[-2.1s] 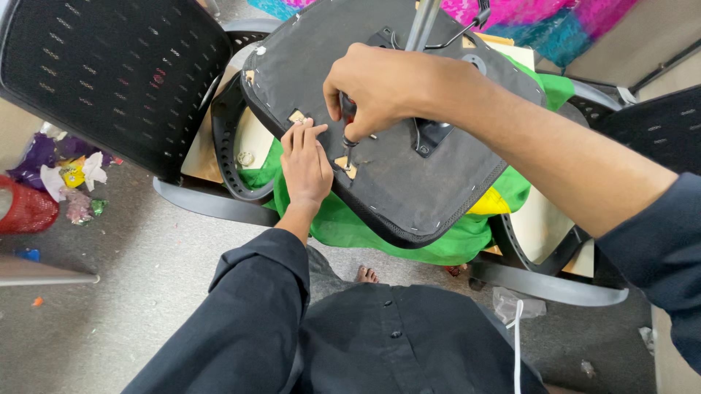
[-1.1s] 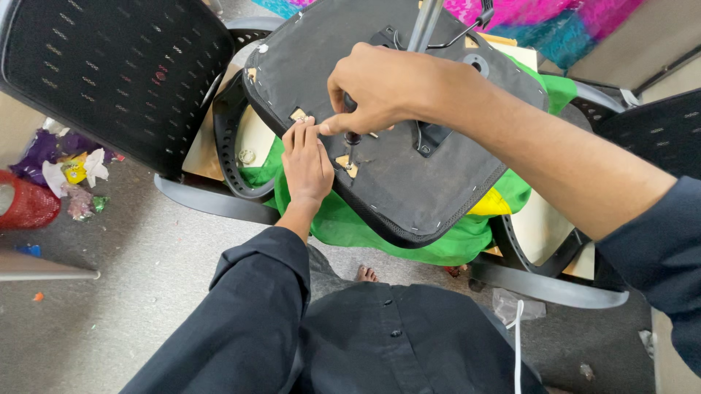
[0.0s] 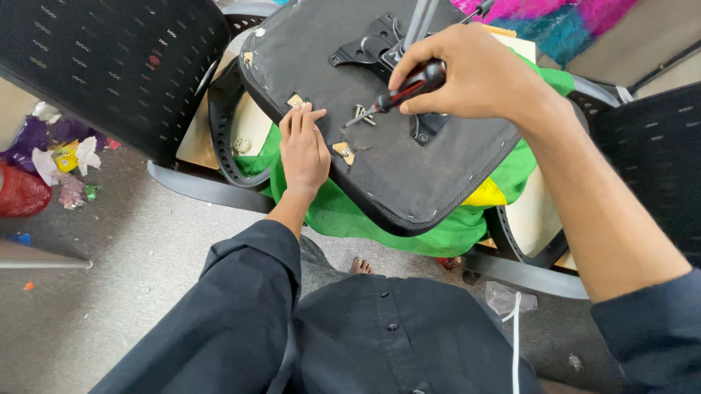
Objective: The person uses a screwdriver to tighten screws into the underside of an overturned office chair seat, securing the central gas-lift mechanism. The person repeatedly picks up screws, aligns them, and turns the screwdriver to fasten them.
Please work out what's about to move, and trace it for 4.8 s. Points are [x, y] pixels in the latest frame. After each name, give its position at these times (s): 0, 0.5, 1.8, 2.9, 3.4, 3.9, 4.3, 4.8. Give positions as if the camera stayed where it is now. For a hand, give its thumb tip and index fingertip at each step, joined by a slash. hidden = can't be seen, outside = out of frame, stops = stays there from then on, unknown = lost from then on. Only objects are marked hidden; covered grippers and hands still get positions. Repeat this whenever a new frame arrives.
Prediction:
red and black screwdriver: [394, 97] [406, 149] [408, 155] [410, 153] [410, 152] [414, 153] [410, 151] [428, 141]
black office chair seat with gas-lift mechanism: [394, 98] [394, 98] [394, 98] [394, 98] [394, 98] [400, 99] [376, 90] [335, 72]
silver screw: [346, 152] [346, 152] [354, 155] [354, 80] [359, 105] [339, 96] stops
left hand: [315, 129]/[321, 113] [338, 142]/[337, 127] [352, 160]/[349, 156] [351, 86]/[346, 79] [352, 111]/[352, 98] [302, 101]/[250, 88] [287, 110]/[277, 105] [283, 117]/[269, 114]
right hand: [407, 111]/[399, 84] [427, 156]/[427, 147] [426, 166]/[426, 155] [429, 165]/[429, 155] [428, 164]/[429, 155] [430, 166]/[434, 153] [435, 157]/[436, 152] [466, 136]/[457, 145]

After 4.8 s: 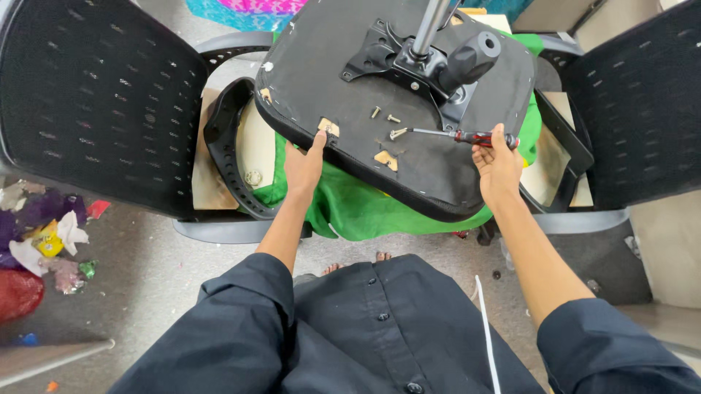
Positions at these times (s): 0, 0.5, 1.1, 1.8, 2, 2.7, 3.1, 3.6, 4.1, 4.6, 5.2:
red and black screwdriver: [462, 137] [468, 146] [489, 152] [437, 95] [419, 86] [399, 81] [395, 80] [391, 82] [398, 90] [397, 80] [395, 84]
black office chair seat with gas-lift mechanism: [401, 88] [406, 83] [420, 85] stops
silver screw: [329, 130] [329, 130] [329, 130] [329, 130] [329, 130] [363, 121] stops
left hand: [322, 135]/[300, 134] [336, 138]/[314, 103] [418, 156]/[425, 133] [363, 127]/[367, 114] [363, 129]/[363, 121] [363, 130]/[365, 119] stops
right hand: [502, 127]/[491, 137] [505, 137]/[500, 145] [532, 147]/[523, 154] [457, 76]/[462, 74] [432, 62]/[442, 58] [404, 59]/[417, 47] [396, 61]/[407, 48] [394, 47]/[397, 51] [422, 23]/[424, 71] [438, 28]/[409, 53] [433, 25]/[405, 57]

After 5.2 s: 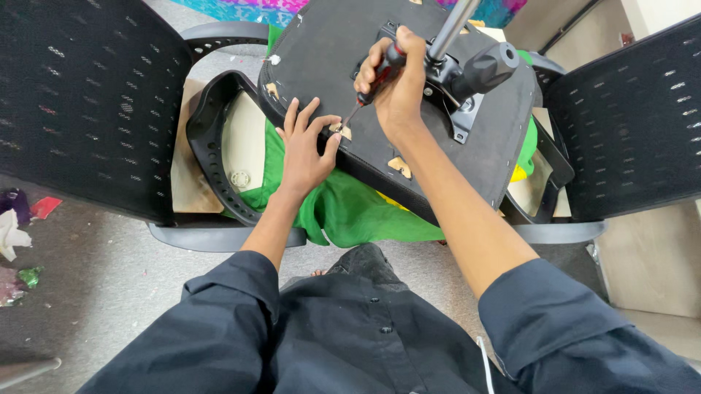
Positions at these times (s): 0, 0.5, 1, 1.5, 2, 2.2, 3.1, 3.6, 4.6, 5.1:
red and black screwdriver: [370, 92] [359, 94] [362, 85] [359, 91] [353, 90] [352, 92] [365, 93] [357, 84] [360, 88] [357, 91]
left hand: [338, 139]/[337, 123] [337, 140]/[337, 124] [335, 140]/[338, 120] [340, 143]/[338, 122] [347, 151]/[340, 122] stops
right hand: [407, 31]/[379, 64] [383, 33]/[369, 76] [404, 30]/[365, 66] [390, 12]/[378, 63] [384, 15]/[363, 39] [379, 27]/[357, 59] [386, 31]/[371, 52] [346, 36]/[366, 45] [343, 52]/[363, 58] [367, 83]/[360, 64]

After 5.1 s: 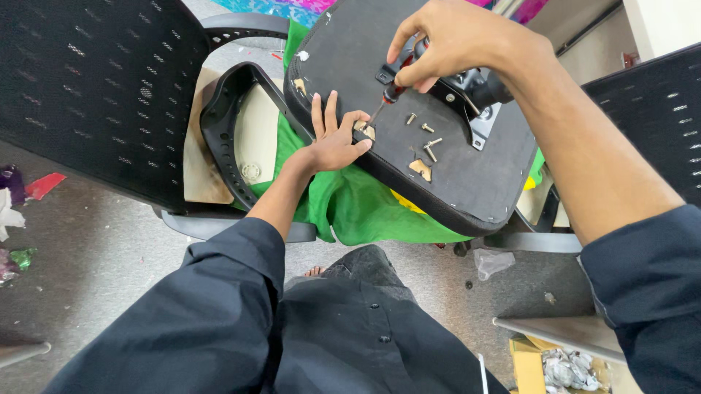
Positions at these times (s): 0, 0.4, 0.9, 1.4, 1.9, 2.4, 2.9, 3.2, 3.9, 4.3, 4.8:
right hand: [406, 82]/[399, 63] [394, 72]/[409, 79] [413, 101]/[398, 74] [397, 70]/[413, 80] [399, 88]/[400, 80] [405, 84]/[407, 79] [395, 76]/[404, 74] [401, 85]/[400, 71] [398, 82]/[401, 83] [397, 103]/[394, 83] [391, 80]/[404, 84]

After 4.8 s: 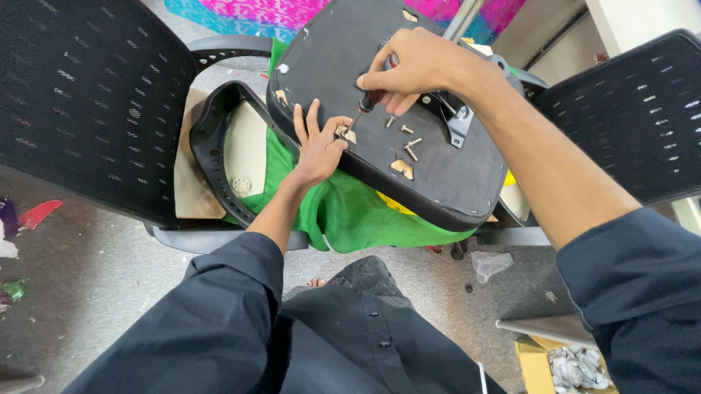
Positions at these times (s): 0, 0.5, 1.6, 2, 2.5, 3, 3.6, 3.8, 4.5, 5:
right hand: [363, 83]/[376, 86] [370, 100]/[372, 86] [376, 105]/[348, 78] [363, 86]/[362, 77] [387, 102]/[360, 87] [372, 81]/[374, 84] [372, 107]/[360, 73] [364, 88]/[371, 77] [365, 105]/[358, 73] [374, 89]/[371, 70]

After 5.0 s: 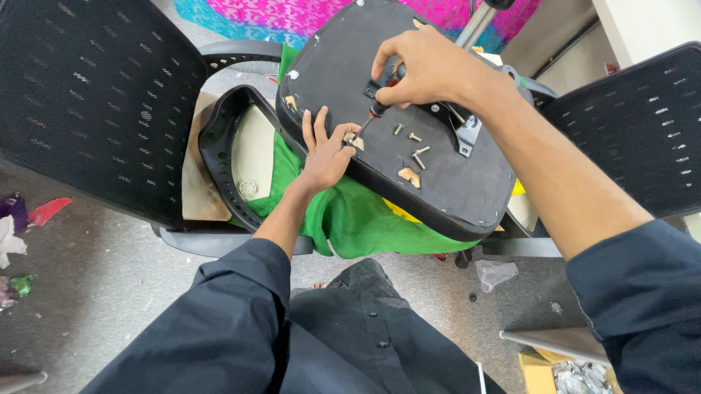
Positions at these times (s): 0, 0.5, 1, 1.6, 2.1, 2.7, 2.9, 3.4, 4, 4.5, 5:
red and black screwdriver: [380, 105] [380, 106] [381, 105] [386, 108] [388, 110] [381, 105] [388, 105] [419, 122] [400, 149] stops
left hand: [351, 151]/[356, 130] [351, 151]/[357, 131] [349, 150]/[356, 129] [350, 150]/[357, 130] [351, 151]/[358, 131] [352, 152]/[357, 131] [354, 151]/[358, 130] [360, 145]/[352, 135] [361, 152]/[344, 141] stops
right hand: [387, 97]/[385, 79] [375, 89]/[390, 87] [392, 111]/[379, 81] [391, 110]/[389, 82] [391, 93]/[391, 86] [401, 109]/[368, 77] [409, 114]/[381, 78] [435, 127]/[434, 116] [409, 163]/[414, 153] stops

